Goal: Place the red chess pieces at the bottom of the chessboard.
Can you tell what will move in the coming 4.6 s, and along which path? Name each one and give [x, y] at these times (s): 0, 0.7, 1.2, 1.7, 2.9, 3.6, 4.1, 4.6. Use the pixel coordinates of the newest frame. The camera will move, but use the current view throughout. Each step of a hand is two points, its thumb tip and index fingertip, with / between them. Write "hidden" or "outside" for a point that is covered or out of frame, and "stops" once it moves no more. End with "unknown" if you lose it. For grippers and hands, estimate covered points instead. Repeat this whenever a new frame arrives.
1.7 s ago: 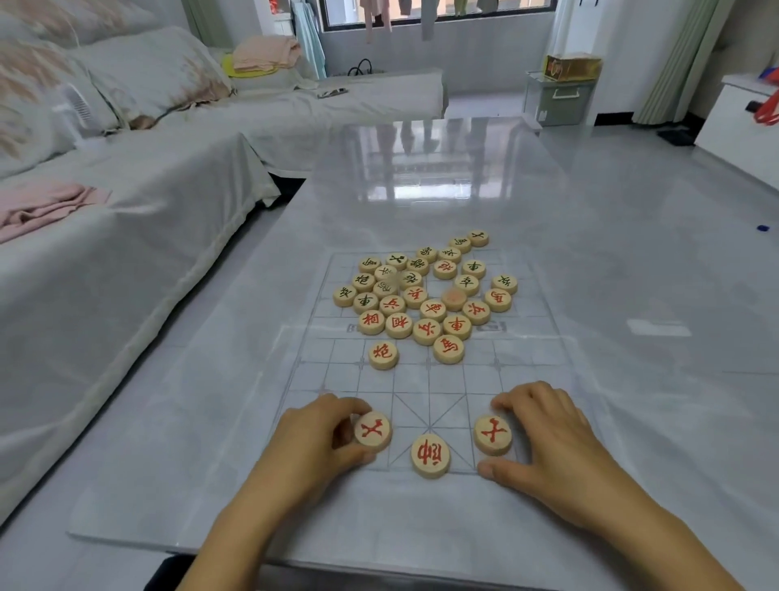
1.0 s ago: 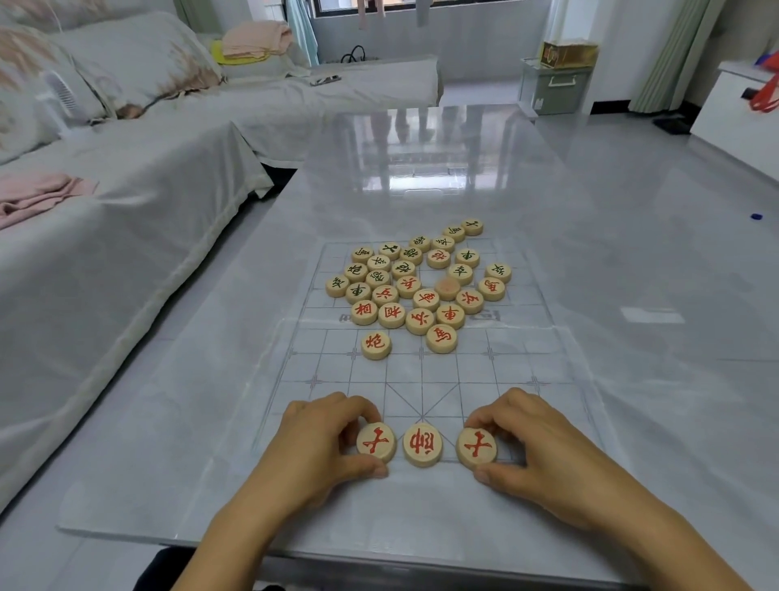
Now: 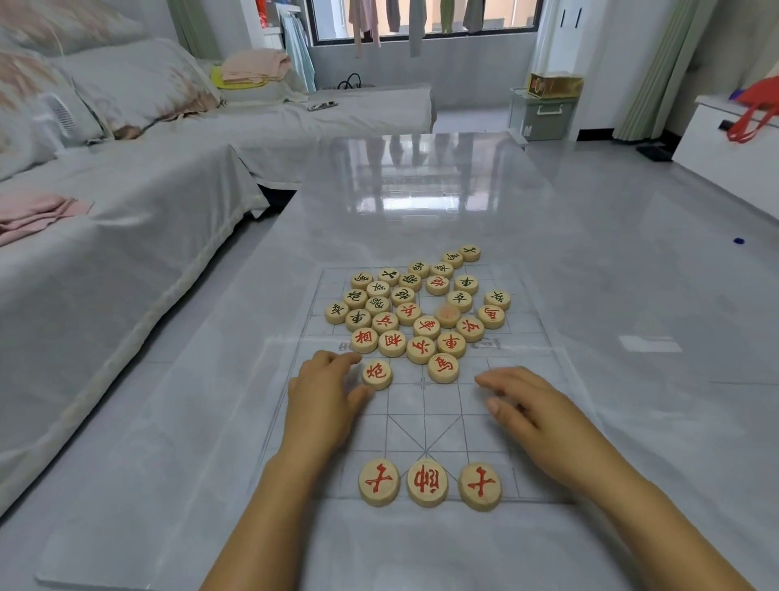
red elephant chess piece: [364, 340] [363, 338] [352, 353] hidden [333, 411] [336, 411] [336, 415] [324, 460]
red elephant chess piece: [392, 342] [392, 342] [392, 342] [392, 342] [392, 342] [392, 342] [392, 341] [519, 458]
red horse chess piece: [491, 316] [491, 316] [491, 316] [491, 316] [491, 316] [486, 325] [482, 332] [482, 332]
red chariot chess piece: [452, 344] [452, 344] [473, 356] stops
left hand: [371, 376]/[359, 342] [361, 352]/[358, 326] [351, 358]/[360, 344] [353, 362]/[367, 338] [347, 422]/[334, 390] [358, 424]/[344, 390] [342, 424]/[346, 387] [344, 487]/[318, 441]
right hand: [484, 394]/[465, 367] [481, 344]/[463, 322] [491, 361]/[466, 341] [497, 336]/[480, 327] [534, 287]/[521, 278] [490, 336]/[484, 310] [379, 341]/[402, 328] [499, 458]/[525, 453]

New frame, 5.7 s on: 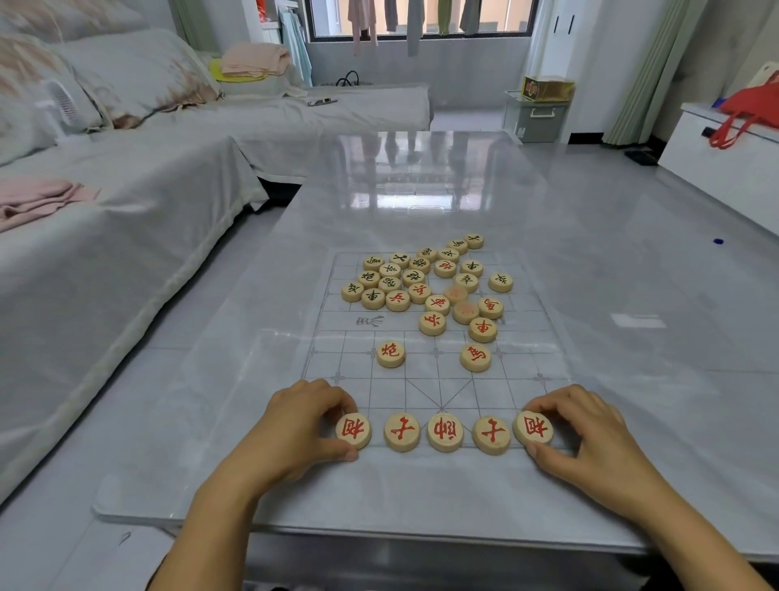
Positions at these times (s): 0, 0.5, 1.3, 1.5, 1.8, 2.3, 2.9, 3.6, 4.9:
red horse chess piece: [491, 307] [491, 307] [491, 307] [491, 307] [491, 307] [496, 313] [540, 364] stops
red soldier chess piece: [419, 292] [419, 292] [419, 292] [419, 292] [419, 292] [419, 292] [419, 292] hidden [404, 358]
left hand: [363, 446]/[364, 408] [364, 446]/[366, 409] [367, 445]/[366, 409] [369, 447]/[363, 409] [351, 358]/[353, 348] [356, 356]/[357, 342] [384, 322]/[384, 302] [438, 272]/[458, 256] [438, 334]/[438, 308]
right hand: [529, 450]/[521, 424] [530, 454]/[524, 429] [532, 453]/[524, 427] [529, 453]/[518, 413] [532, 379]/[518, 371] [506, 320]/[497, 301] [530, 388]/[538, 374] [521, 391]/[526, 351] [525, 361]/[525, 331]

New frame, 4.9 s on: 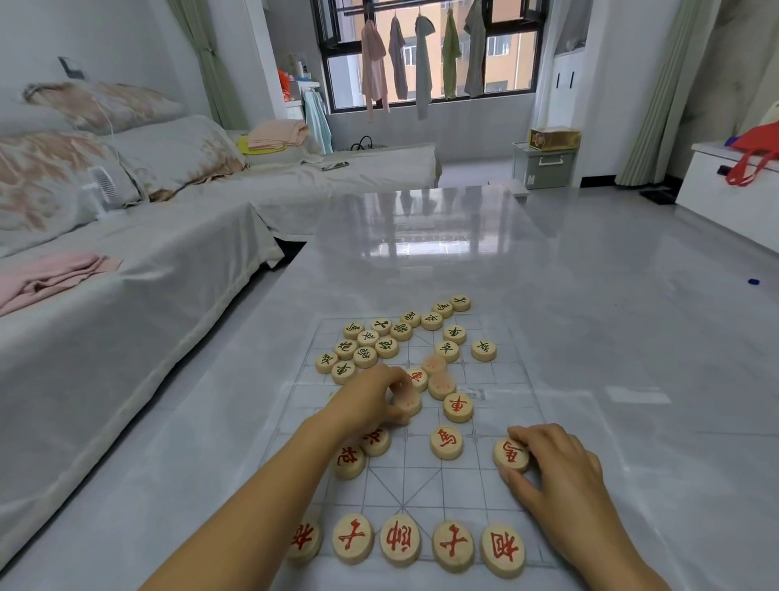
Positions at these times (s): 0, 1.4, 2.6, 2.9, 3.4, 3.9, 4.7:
red horse chess piece: [447, 441] [252, 519] [255, 538] [254, 541] [257, 544] stops
red horse chess piece: [511, 455] [557, 554] stops
red soldier chess piece: [407, 401] [402, 428] stops
left hand: [410, 413]/[412, 382] [252, 550]/[247, 504] [258, 565]/[260, 521] [260, 567]/[259, 528] [265, 566]/[263, 526] [265, 569]/[256, 516] [271, 485]/[267, 473]
right hand: [498, 450]/[499, 413] [555, 574]/[534, 541] [552, 580]/[546, 543] [555, 579]/[545, 536] [551, 579]/[545, 544] [544, 580]/[544, 526] [466, 427]/[481, 395]

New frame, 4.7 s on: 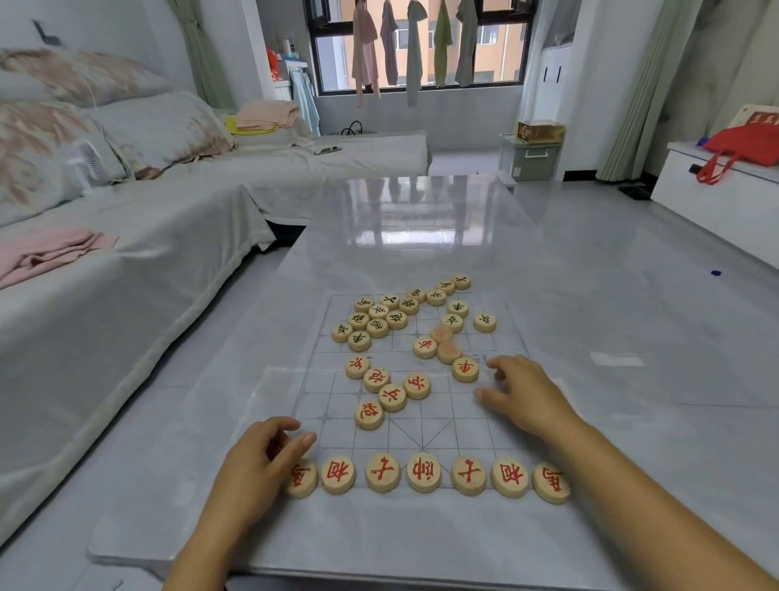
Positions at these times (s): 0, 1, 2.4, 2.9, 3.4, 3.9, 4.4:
red chariot chess piece: [465, 369] [566, 443] [601, 483] stops
red chariot chess piece: [425, 347] [425, 347] [234, 465] [247, 475] [255, 476] stops
left hand: [309, 429]/[303, 420] [382, 372]/[379, 360] [250, 494]/[223, 457] [262, 490]/[252, 459] [265, 491]/[266, 456] stops
right hand: [474, 383]/[485, 358] [555, 462]/[557, 431] [593, 506]/[588, 467] [591, 508]/[584, 471] [589, 510]/[580, 475] [591, 508]/[585, 471] [594, 512]/[585, 471]

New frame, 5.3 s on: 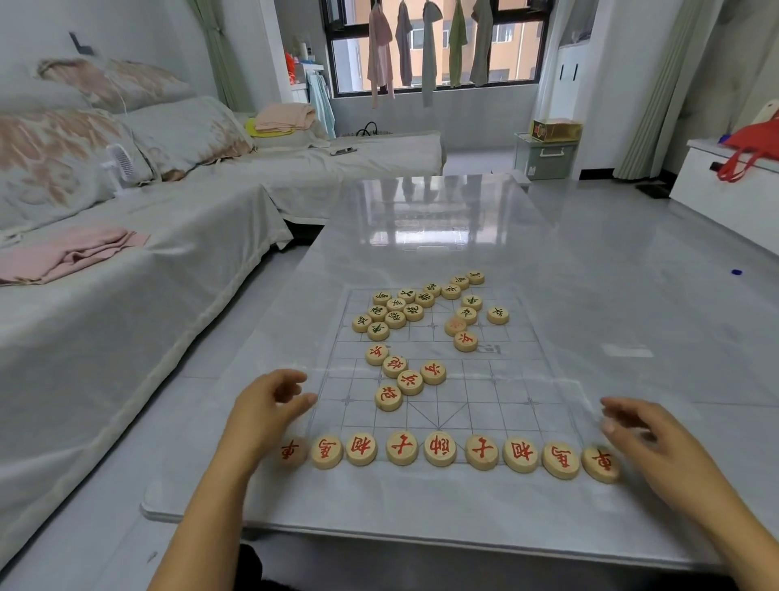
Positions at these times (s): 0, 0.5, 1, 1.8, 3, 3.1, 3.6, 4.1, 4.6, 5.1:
red cannon chess piece: [388, 397] [389, 397] [367, 400] [363, 399] [369, 398] [369, 398] [339, 384] [346, 397] stops
red cannon chess piece: [394, 366] [394, 366] [391, 364] [458, 345] [529, 399] stops
left hand: [315, 395]/[309, 375] [402, 395]/[390, 371] [362, 406]/[360, 376] [376, 398]/[366, 377] [355, 404]/[357, 369] [355, 400]/[351, 375] [344, 383]/[349, 364] [345, 405]/[362, 377] [357, 405]/[351, 385] [355, 406]/[352, 380]
right hand: [598, 428]/[592, 402] [498, 368]/[491, 356] [387, 353]/[398, 350] [449, 350]/[443, 327] [527, 413]/[523, 380] [526, 412]/[522, 386] stops

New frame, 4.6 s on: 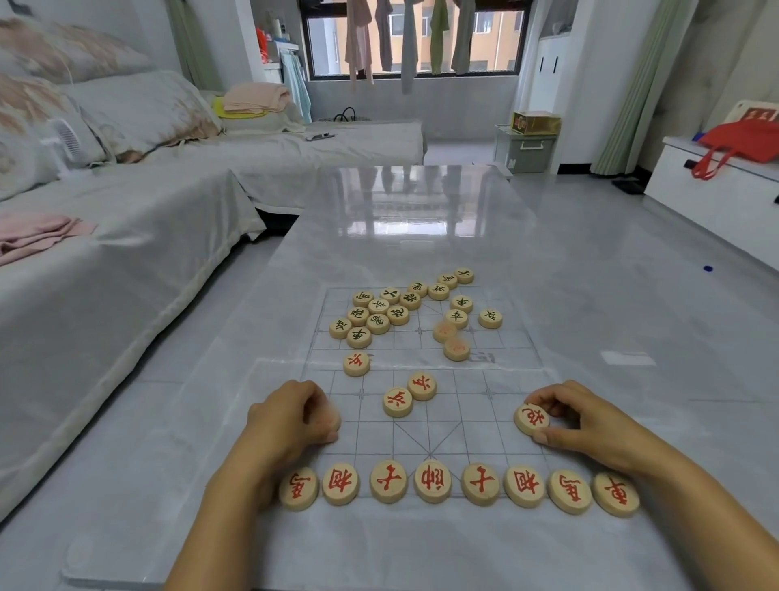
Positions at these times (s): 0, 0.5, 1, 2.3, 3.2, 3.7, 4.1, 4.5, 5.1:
red soldier chess piece: [422, 386] [422, 386] [422, 386] [558, 385] stops
red soldier chess piece: [397, 401] [397, 401] [397, 401] [397, 401] [434, 393] [478, 389] [483, 390] [492, 390] [492, 391]
left hand: [336, 427]/[329, 404] [334, 429]/[330, 399] [341, 421]/[330, 391] [360, 406]/[352, 371] [428, 393]/[446, 368] [480, 394]/[485, 366] [493, 400]/[483, 371] [511, 401]/[485, 378] [454, 361]/[462, 343]
right hand: [531, 433]/[527, 403] [527, 433]/[527, 409] [539, 369]/[530, 364] [553, 398]/[544, 369] [553, 399]/[552, 377] [552, 399]/[555, 380] [553, 399]/[556, 379] [552, 398]/[556, 380] [560, 386]/[559, 375]

